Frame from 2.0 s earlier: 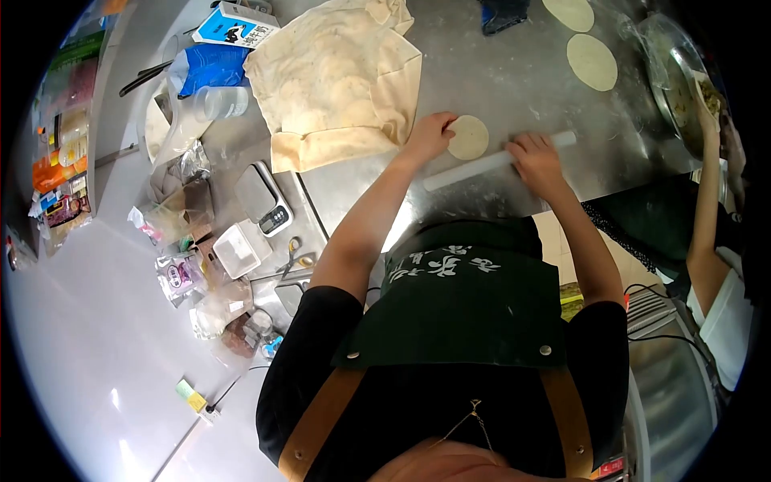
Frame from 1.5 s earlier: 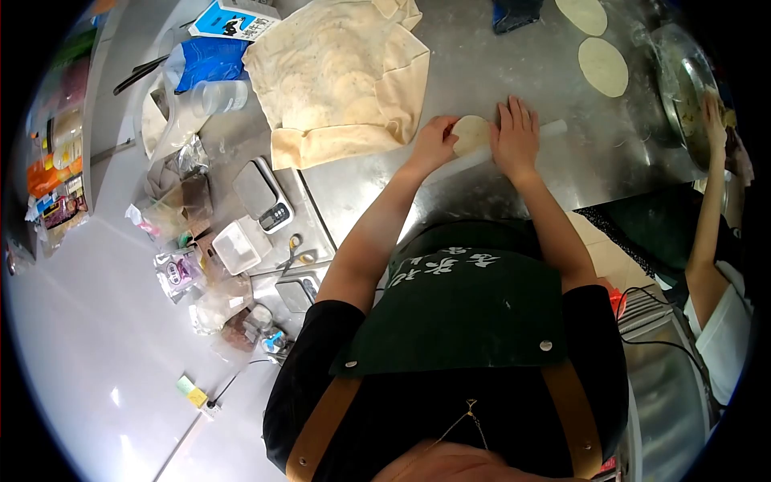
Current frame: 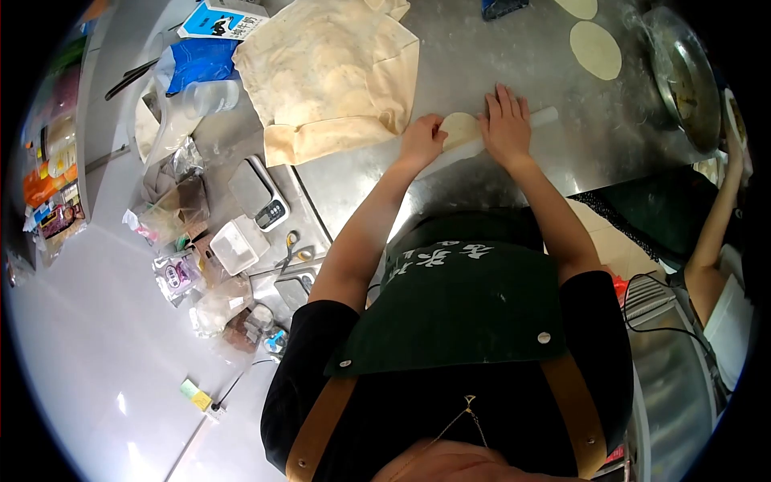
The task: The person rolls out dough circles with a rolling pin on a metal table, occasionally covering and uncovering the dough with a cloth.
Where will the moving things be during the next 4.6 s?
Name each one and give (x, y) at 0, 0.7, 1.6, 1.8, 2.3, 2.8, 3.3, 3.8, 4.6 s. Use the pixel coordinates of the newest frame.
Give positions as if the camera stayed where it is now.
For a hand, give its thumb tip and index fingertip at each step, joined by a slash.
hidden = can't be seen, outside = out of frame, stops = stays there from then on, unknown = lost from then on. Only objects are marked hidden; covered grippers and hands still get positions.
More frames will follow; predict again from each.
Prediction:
left hand: (445, 134)/(443, 126) (459, 121)/(456, 112) (443, 136)/(441, 126) (448, 124)/(446, 116) (452, 128)/(450, 120) (435, 142)/(435, 131) (448, 127)/(449, 119) (448, 137)/(449, 127) (439, 142)/(438, 129)
right hand: (482, 118)/(490, 101) (481, 115)/(489, 88) (481, 127)/(491, 106) (480, 116)/(487, 91) (481, 136)/(487, 108) (495, 159)/(495, 144) (479, 122)/(483, 97) (476, 140)/(487, 111) (482, 135)/(488, 116)

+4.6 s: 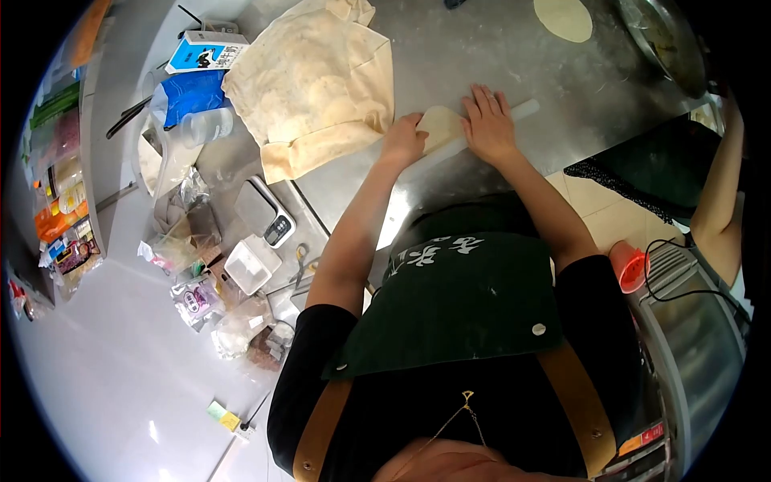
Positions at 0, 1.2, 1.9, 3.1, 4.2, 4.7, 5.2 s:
white rolling pin: (467, 141) (484, 155) (469, 130) (467, 139) (482, 162) (460, 144) (463, 153)
left hand: (425, 134)/(422, 122) (427, 138)/(425, 124) (434, 121)/(431, 114) (428, 127)/(426, 116) (433, 126)/(435, 113) (426, 123)/(427, 111) (437, 124)/(434, 113)
right hand: (465, 120)/(467, 100) (496, 159)/(492, 142) (468, 115)/(469, 91) (468, 118)/(472, 100) (502, 163)/(497, 145) (466, 116)/(468, 94) (480, 145)/(478, 120)

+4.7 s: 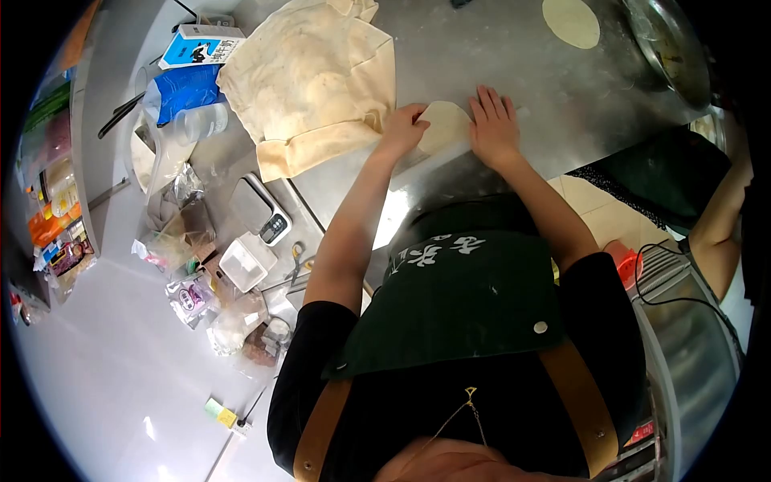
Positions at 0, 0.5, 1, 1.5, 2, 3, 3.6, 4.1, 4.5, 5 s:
white rolling pin: (461, 148) (464, 158) (461, 145) (457, 136) (476, 165) (468, 165) (463, 155) (465, 162) (476, 160) (461, 148)
right hand: (468, 121)/(471, 98) (481, 149)/(480, 124) (471, 128)/(477, 109) (453, 102)/(461, 72) (501, 164)/(496, 148) (486, 164)/(487, 142) (472, 131)/(474, 111) (479, 154)/(479, 129) (499, 153)/(498, 139) (474, 118)/(476, 93)

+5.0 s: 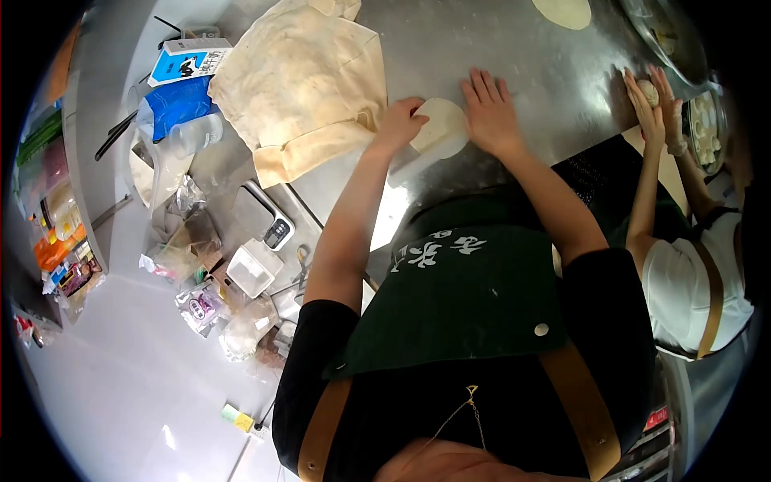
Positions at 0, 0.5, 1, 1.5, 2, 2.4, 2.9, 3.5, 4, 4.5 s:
white rolling pin: (457, 140) (472, 159) (463, 139) (462, 141) (469, 144) (466, 148) (478, 167) (470, 146) stops
left hand: (428, 118)/(428, 107) (440, 133)/(437, 118) (421, 131)/(420, 118) (428, 119)/(426, 106) (424, 131)/(426, 118) (429, 121)/(428, 112) (444, 136)/(439, 125) (425, 127)/(426, 117) (436, 125)/(431, 113) (421, 127)/(423, 115)
right hand: (468, 108)/(468, 82) (495, 157)/(490, 137) (466, 113)/(471, 92) (469, 119)/(473, 90) (487, 142)/(488, 125) (481, 127)/(482, 100) (499, 164)/(494, 146) (473, 123)/(478, 100) (475, 141)/(479, 114) (490, 142)/(488, 127)

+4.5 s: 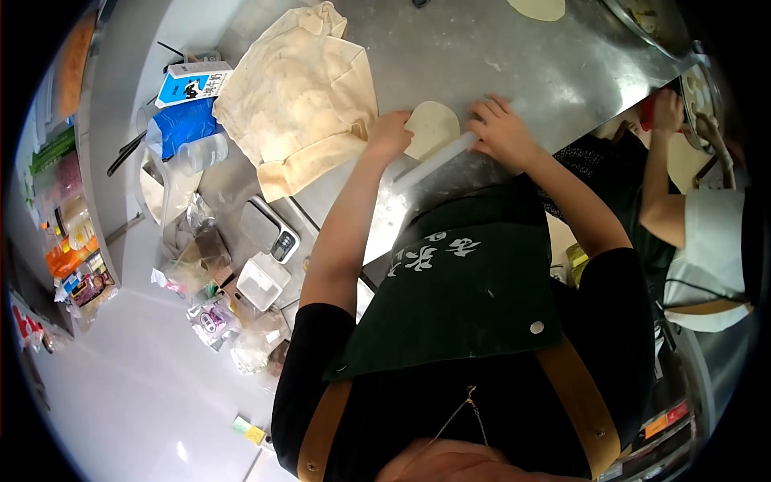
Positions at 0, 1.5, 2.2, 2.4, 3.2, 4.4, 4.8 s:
white rolling pin: (460, 146) (452, 141) (478, 167) (462, 153) (453, 153) (449, 142) (462, 167)
right hand: (478, 141)/(474, 126) (450, 114)/(451, 91) (495, 164)/(490, 149) (479, 152)/(474, 133) (460, 143)/(460, 118) (449, 119)/(449, 89) (487, 161)/(482, 146)

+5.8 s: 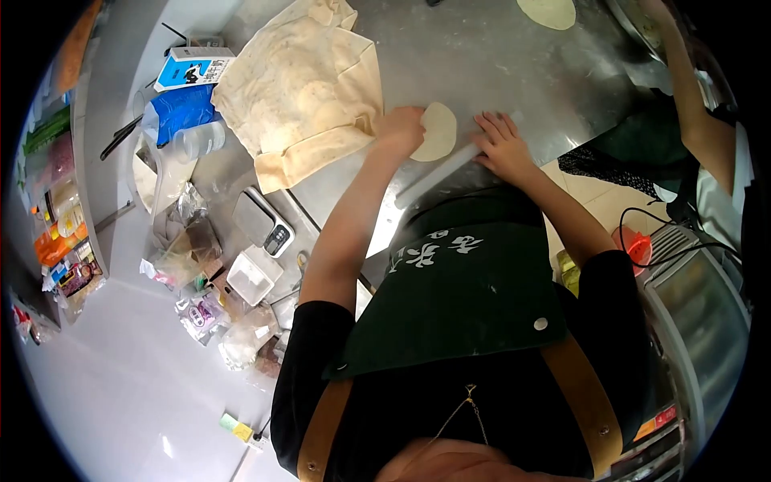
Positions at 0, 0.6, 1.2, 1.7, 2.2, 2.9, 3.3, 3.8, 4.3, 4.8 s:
white rolling pin: (460, 159) (457, 149) (465, 161) (456, 149) (450, 145) (458, 150) (452, 136) (477, 163) (456, 152) (461, 162)
right hand: (480, 154)/(476, 135) (459, 123)/(463, 102) (480, 159)/(478, 136) (461, 132)/(463, 109) (452, 115)/(455, 85) (460, 125)/(462, 104) (443, 99)/(450, 69) (499, 163)/(493, 146) (463, 124)/(465, 100) (476, 153)/(475, 129)

